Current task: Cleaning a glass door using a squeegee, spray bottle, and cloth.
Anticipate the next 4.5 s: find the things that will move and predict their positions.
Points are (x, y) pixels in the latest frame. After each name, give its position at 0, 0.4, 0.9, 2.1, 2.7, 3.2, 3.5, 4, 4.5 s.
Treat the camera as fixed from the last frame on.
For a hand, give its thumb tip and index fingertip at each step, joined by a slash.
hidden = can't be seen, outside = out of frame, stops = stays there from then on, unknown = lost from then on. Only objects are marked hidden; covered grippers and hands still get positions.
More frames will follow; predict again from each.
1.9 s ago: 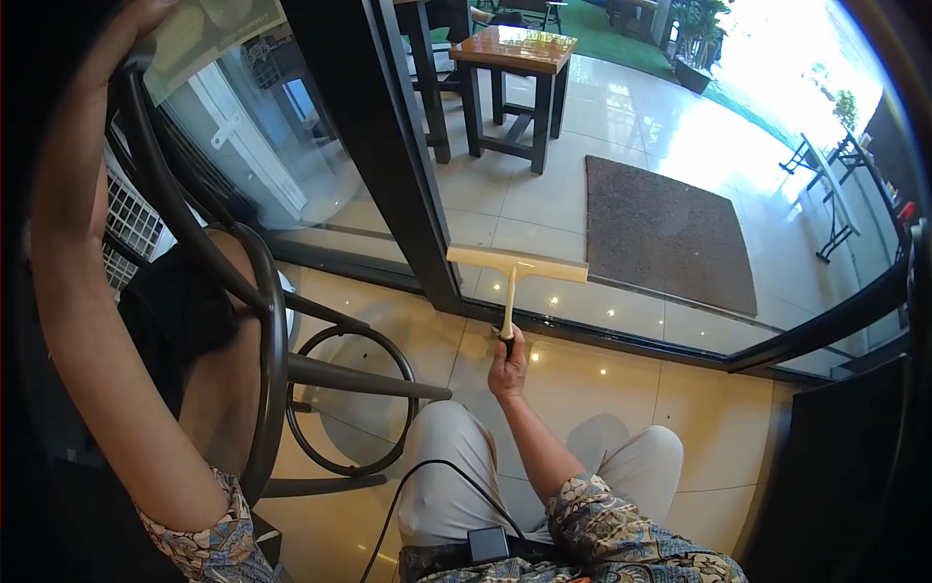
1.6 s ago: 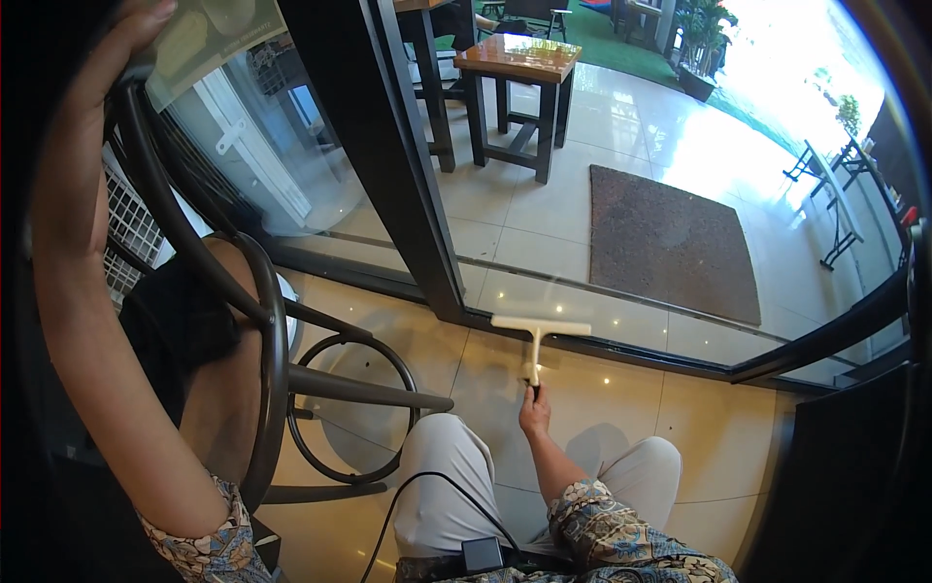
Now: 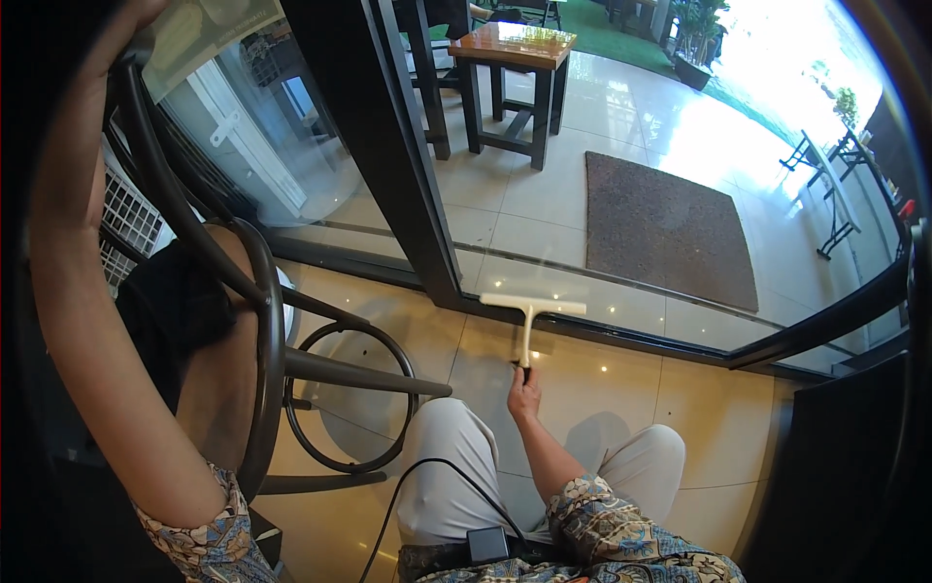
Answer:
cream squeegee with black grip: (529, 321) (553, 333) (309, 322) (200, 276) (206, 338) (190, 303) (433, 224) (563, 151) (542, 246)
black cloth: (172, 309) (172, 309) (172, 309) (150, 256) (107, 284) (230, 535) (205, 475) (205, 433) (201, 434)
left hand: (138, 23)/(158, 3) outside/(194, 27) outside (144, 234)/(162, 196) (121, 193)/(150, 175) (170, 435)/(179, 373) (154, 441)/(153, 381) (147, 397)/(141, 356) (133, 415)/(143, 385)
right hand: (519, 369)/(525, 365) (547, 377)/(548, 380) (452, 419)/(445, 363) (369, 290)/(338, 241) (396, 341)/(352, 278) (415, 326)/(385, 241) (548, 345)/(576, 286) (529, 264)/(561, 236) (519, 302)/(538, 288)

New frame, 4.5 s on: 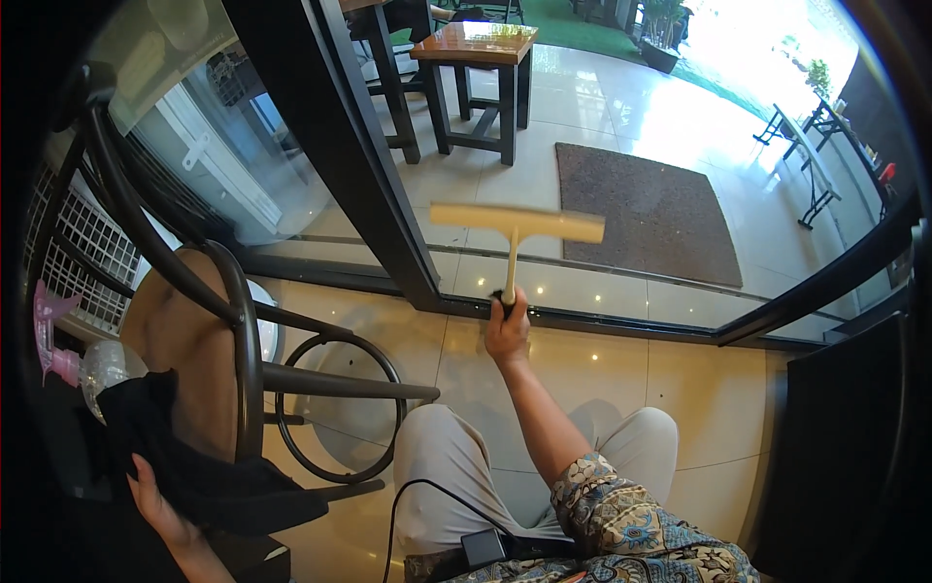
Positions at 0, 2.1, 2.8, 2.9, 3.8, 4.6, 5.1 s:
cream squeegee with black grip: (514, 243) (399, 245) (490, 230) (491, 248) (505, 329) (552, 336) (848, 208)
black cloth: (197, 466) (284, 432) (244, 399) (242, 398) (249, 412) (275, 384) (288, 337)
left hand: (130, 455)/(137, 424) (244, 406)/(279, 375) (170, 362)/(220, 335) (165, 363)/(216, 338) (164, 371)/(206, 355) (223, 367)/(243, 333) (245, 320)/(252, 279)
right hand: (496, 302)/(514, 286) (478, 327)/(523, 302) (468, 292)/(480, 290) (470, 303)/(482, 301) (493, 364)/(501, 367) (577, 374)/(587, 377) (822, 315)/(835, 302)

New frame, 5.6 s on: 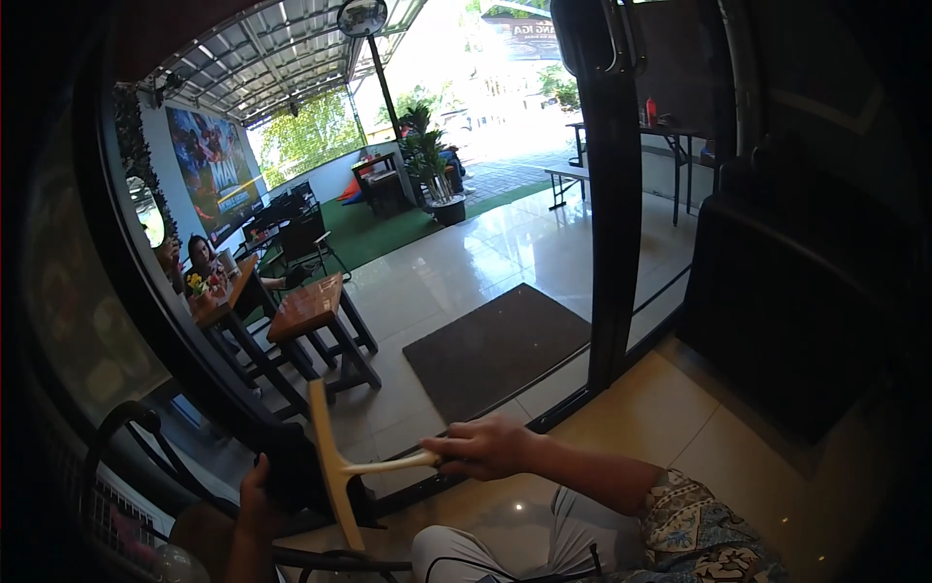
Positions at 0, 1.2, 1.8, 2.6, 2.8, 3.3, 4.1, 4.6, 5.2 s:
cream squeegee with black grip: (358, 469) (515, 203) (543, 345) (363, 499) (365, 409) (537, 166) (551, 358) (561, 419) (381, 508)
black cloth: (299, 469) (329, 498) (331, 500) (310, 479) (340, 509) (342, 499) (341, 502) (346, 503) (313, 481)
left hand: (261, 451)/(290, 448) (281, 470)/(312, 459) (280, 468)/(312, 461) (277, 460)/(309, 455) (306, 475)/(338, 470) (302, 475)/(335, 469) (296, 478)/(325, 474) (308, 478)/(334, 476) (282, 465)/(310, 458)
right hand: (449, 469)/(426, 441) (537, 267)/(547, 252) (551, 390)/(560, 380) (432, 478)/(411, 457) (442, 424)/(432, 397) (559, 228)/(565, 220) (557, 397)/(563, 390) (577, 445)/(580, 446) (445, 497)/(436, 478)

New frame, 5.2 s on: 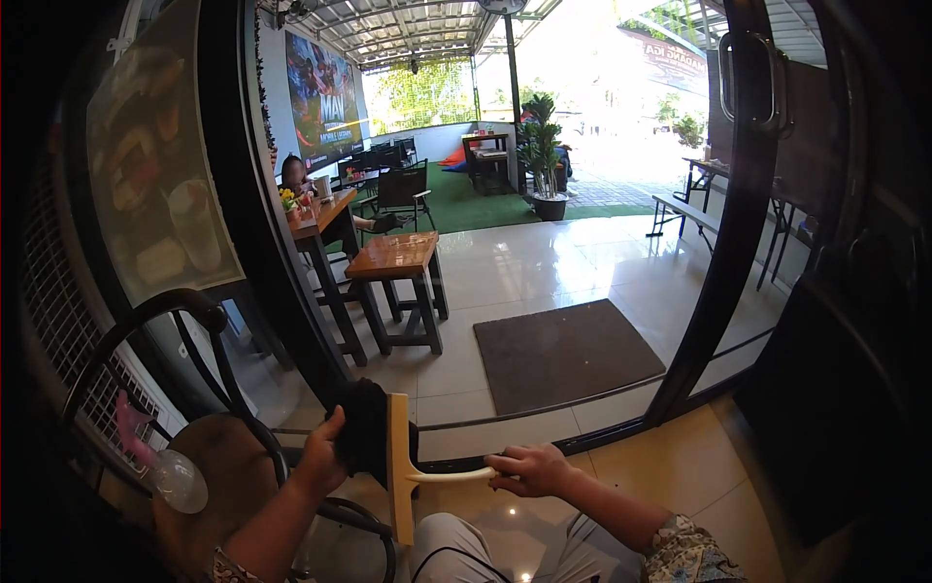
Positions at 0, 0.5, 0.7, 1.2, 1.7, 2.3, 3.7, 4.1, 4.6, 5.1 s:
cream squeegee with black grip: (424, 477) (414, 462) (415, 461) (442, 383) (461, 330) (358, 360) (263, 453) (244, 453) (239, 454) (227, 464)
black cloth: (367, 430) (361, 425) (367, 430) (399, 478) (384, 451) (405, 480) (660, 431) (645, 438) (635, 438) (601, 453)
left hand: (340, 404)/(372, 406) (333, 392)/(365, 394) (341, 399)/(376, 402) (369, 424)/(401, 431) (385, 466)/(363, 464) (373, 468)/(394, 409) (313, 531)/(307, 502) (273, 530)/(293, 498) (286, 539)/(296, 511) (277, 553)/(291, 520)
right hand: (494, 484)/(493, 462) (484, 455)/(483, 431) (486, 454)/(485, 428) (511, 395)/(519, 372) (518, 395)/(528, 365) (433, 443)/(443, 414) (660, 421)/(662, 422) (634, 437)/(645, 425) (627, 439)/(634, 429) (590, 449)/(597, 441)

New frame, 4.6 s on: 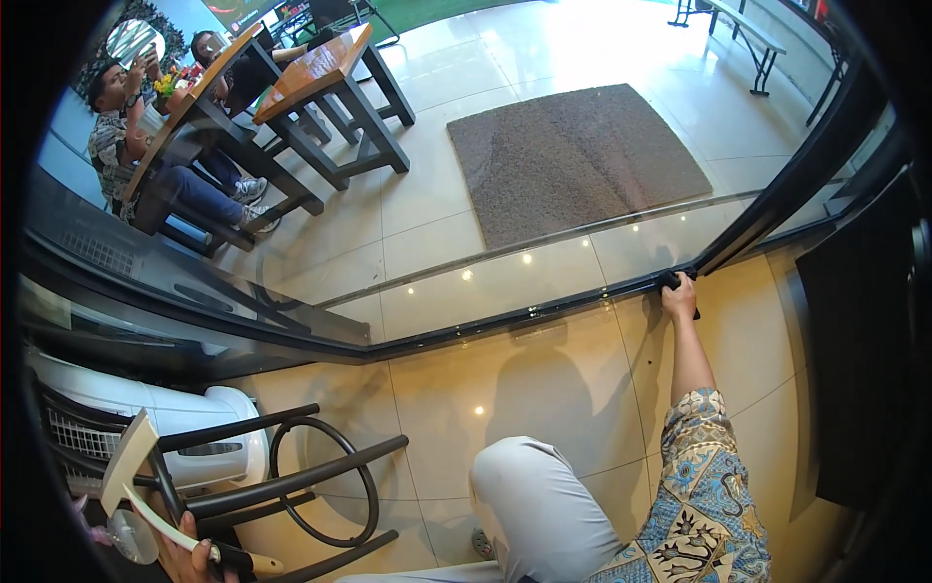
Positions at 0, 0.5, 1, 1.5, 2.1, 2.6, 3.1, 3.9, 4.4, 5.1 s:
cream squeegee with black grip: (135, 498) (140, 504) (149, 509) (156, 515) (158, 517) (151, 506) (151, 501) (144, 496) (134, 493) (135, 506)
black cloth: (676, 287) (632, 307) (563, 327) (476, 349) (408, 365) (409, 358) (487, 348) (697, 305) (696, 340) (625, 324)
left hand: (222, 558)/(206, 540) (226, 568)/(209, 547) (228, 569)/(216, 543) (234, 566)/(223, 547) (235, 564)/(225, 547) (232, 562)/(219, 541) (230, 557)/(215, 536) (217, 556)/(205, 527) (208, 555)/(195, 525) (211, 561)/(197, 532)
right hand: (666, 287)/(675, 274) (618, 301)/(627, 288) (535, 329)/(552, 309) (445, 355)/(462, 330) (383, 377)/(388, 347) (402, 361)/(392, 348) (497, 346)/(480, 327) (714, 300)/(715, 277) (693, 331)/(716, 316) (607, 330)/(629, 308)

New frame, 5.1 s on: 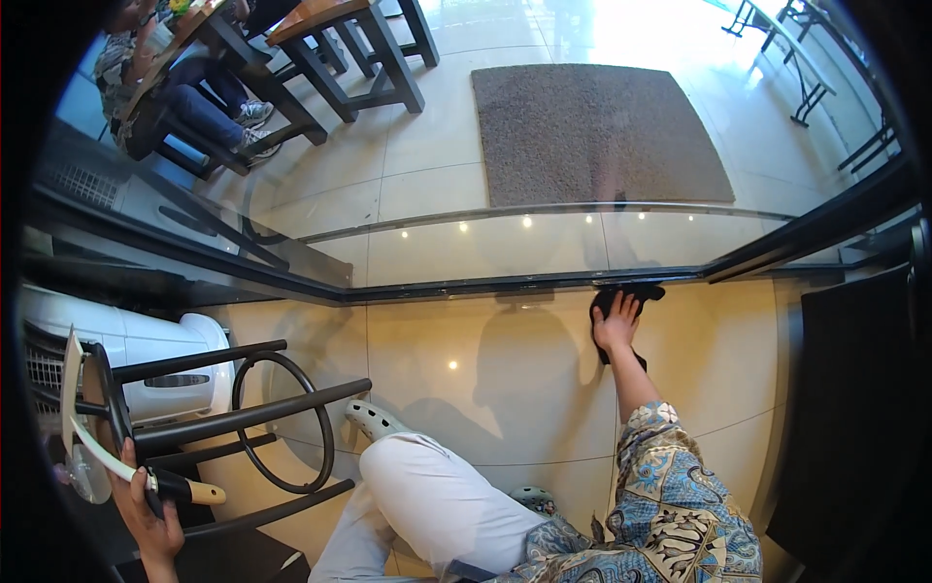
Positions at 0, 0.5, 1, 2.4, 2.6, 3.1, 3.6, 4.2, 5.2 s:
cream squeegee with black grip: (84, 437) (86, 446) (89, 458) (90, 461) (96, 459) (93, 460) (99, 455) (98, 444) (100, 440)
black cloth: (617, 309) (531, 321) (432, 333) (668, 295) (609, 278) (450, 291) (342, 321) (471, 308) (527, 321)
left hand: (155, 500)/(141, 468) (163, 507)/(142, 476) (174, 517)/(151, 487) (174, 521)/(152, 495) (177, 516)/(155, 490) (177, 517)/(154, 491) (182, 509)/(156, 486) stops
right hand: (597, 310)/(624, 293) (506, 326)/(531, 302) (401, 341)/(419, 312) (697, 278)/(692, 275) (626, 262)/(631, 264) (448, 277)/(456, 288) (346, 308)/(345, 307) (463, 309)/(476, 285) (531, 304)/(543, 295)

